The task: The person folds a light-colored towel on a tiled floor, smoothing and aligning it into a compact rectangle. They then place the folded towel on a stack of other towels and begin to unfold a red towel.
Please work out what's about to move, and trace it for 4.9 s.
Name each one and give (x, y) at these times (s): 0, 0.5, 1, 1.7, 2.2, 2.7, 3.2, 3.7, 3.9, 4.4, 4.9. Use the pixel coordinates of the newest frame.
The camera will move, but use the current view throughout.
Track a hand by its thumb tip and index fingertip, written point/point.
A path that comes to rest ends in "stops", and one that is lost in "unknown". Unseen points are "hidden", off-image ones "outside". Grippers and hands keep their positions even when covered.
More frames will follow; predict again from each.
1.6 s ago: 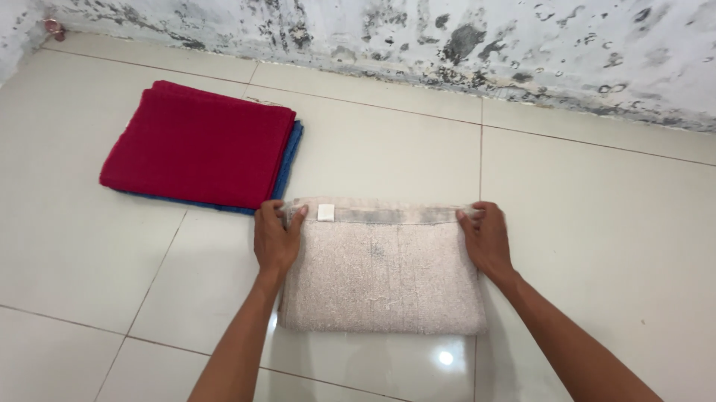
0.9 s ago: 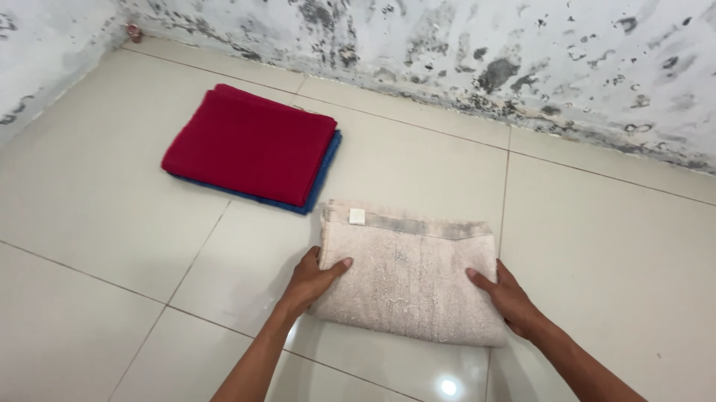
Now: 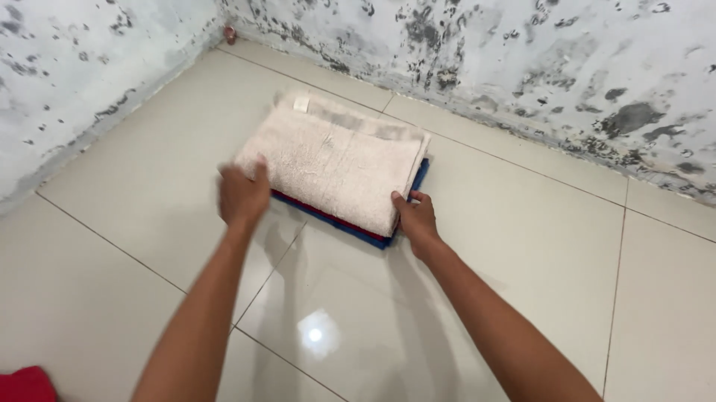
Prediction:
red towel with logo: (25, 387) (25, 387) (25, 387) (25, 387) (25, 387) (25, 387) (25, 387) (25, 387) (25, 387) outside outside
left hand: (263, 157)/(233, 166) (289, 162)/(273, 168) (288, 164)/(263, 170) (360, 183)/(330, 166) (371, 195)/(346, 175) (387, 219)/(361, 188) (345, 286)/(319, 254) (267, 319)/(261, 296) (161, 364)/(137, 346) outside (242, 320)/(248, 297)
right hand: (393, 191)/(411, 191) (387, 176)/(400, 177) (386, 190)/(396, 199) (388, 233)/(399, 225) (389, 261)/(395, 252) (390, 293)/(395, 274) (382, 319)/(381, 290) stops

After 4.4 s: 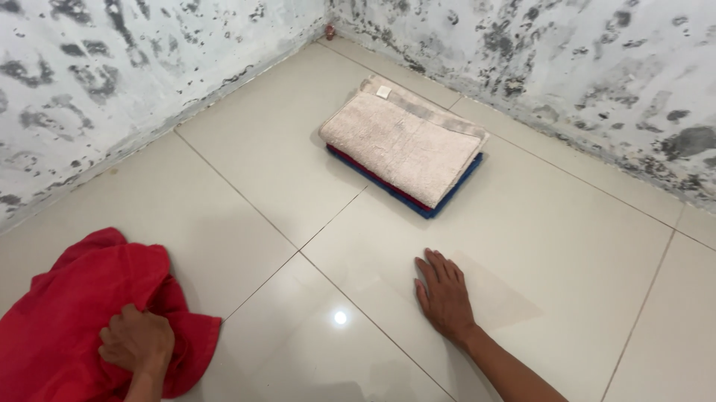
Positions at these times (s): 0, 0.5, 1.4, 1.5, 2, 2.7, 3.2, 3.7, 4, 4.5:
red towel with logo: (84, 326) (142, 315) (202, 308) (201, 307) (206, 311) (327, 311) (509, 278) (569, 342) (583, 351) (670, 351)
left hand: (148, 318)/(143, 324) (298, 259)/(306, 242) (398, 301)/(396, 276) (397, 287)/(403, 264) (422, 239)/(401, 263) (380, 253)/(370, 257) (424, 208)/(392, 197) (600, 293)/(575, 275) outside (551, 214)/(546, 203)
right hand: (418, 282)/(419, 260) (419, 285)/(419, 263) (408, 292)/(380, 304) (412, 290)/(385, 289) (393, 263)/(380, 261) (560, 234)/(554, 227) unknown

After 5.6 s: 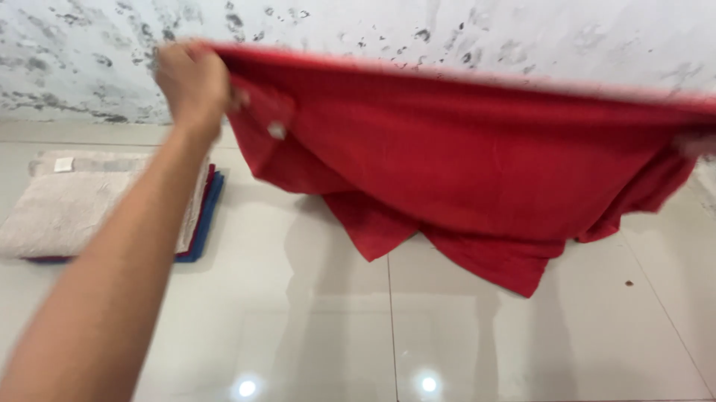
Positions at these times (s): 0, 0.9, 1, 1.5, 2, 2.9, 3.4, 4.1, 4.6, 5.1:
red towel with logo: (459, 168) (434, 287) (427, 282) (413, 215) (432, 135) (435, 233) (440, 247) (438, 252) stops
left hand: (204, 51)/(227, 58) (271, 257)/(261, 248) (293, 251)/(273, 221) (284, 164)/(271, 153) (223, 145)/(228, 135) (297, 330)/(283, 291) (284, 331)/(260, 321) (291, 332)/(262, 301) (264, 343)/(237, 307) (302, 304)/(277, 272)
right hand: (646, 229)/(640, 221) (603, 295)/(602, 281) (557, 275)/(561, 246) (546, 160)/(554, 163) (620, 149)/(629, 162) (517, 321)/(509, 292) (538, 319)/(535, 300) (494, 319)/(493, 289) (455, 315)/(461, 288) (416, 313)/(419, 273)

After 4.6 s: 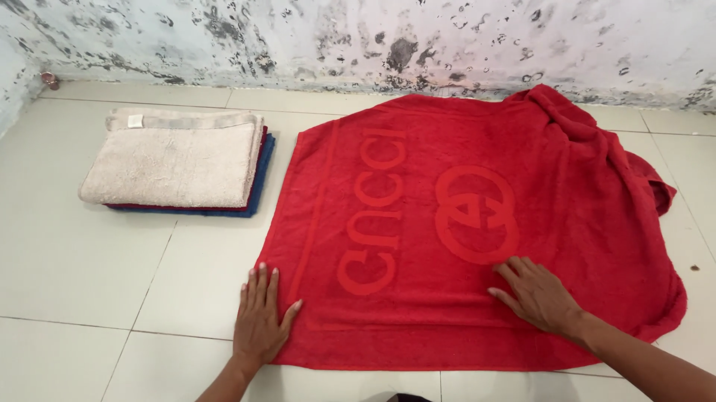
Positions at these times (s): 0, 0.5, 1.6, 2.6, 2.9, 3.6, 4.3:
red towel with logo: (470, 231) (470, 231) (470, 231) (470, 231) (463, 206) (466, 211) (457, 220)
left hand: (301, 302)/(276, 266) (338, 269)/(315, 236) (332, 273)/(311, 241) (330, 202)/(305, 175) stops
right hand: (494, 295)/(501, 268) (452, 289)/(459, 250) (378, 264)/(386, 226) (373, 196)/(374, 181) (349, 133)/(335, 114) (358, 174)/(358, 169) (352, 136)/(346, 133)

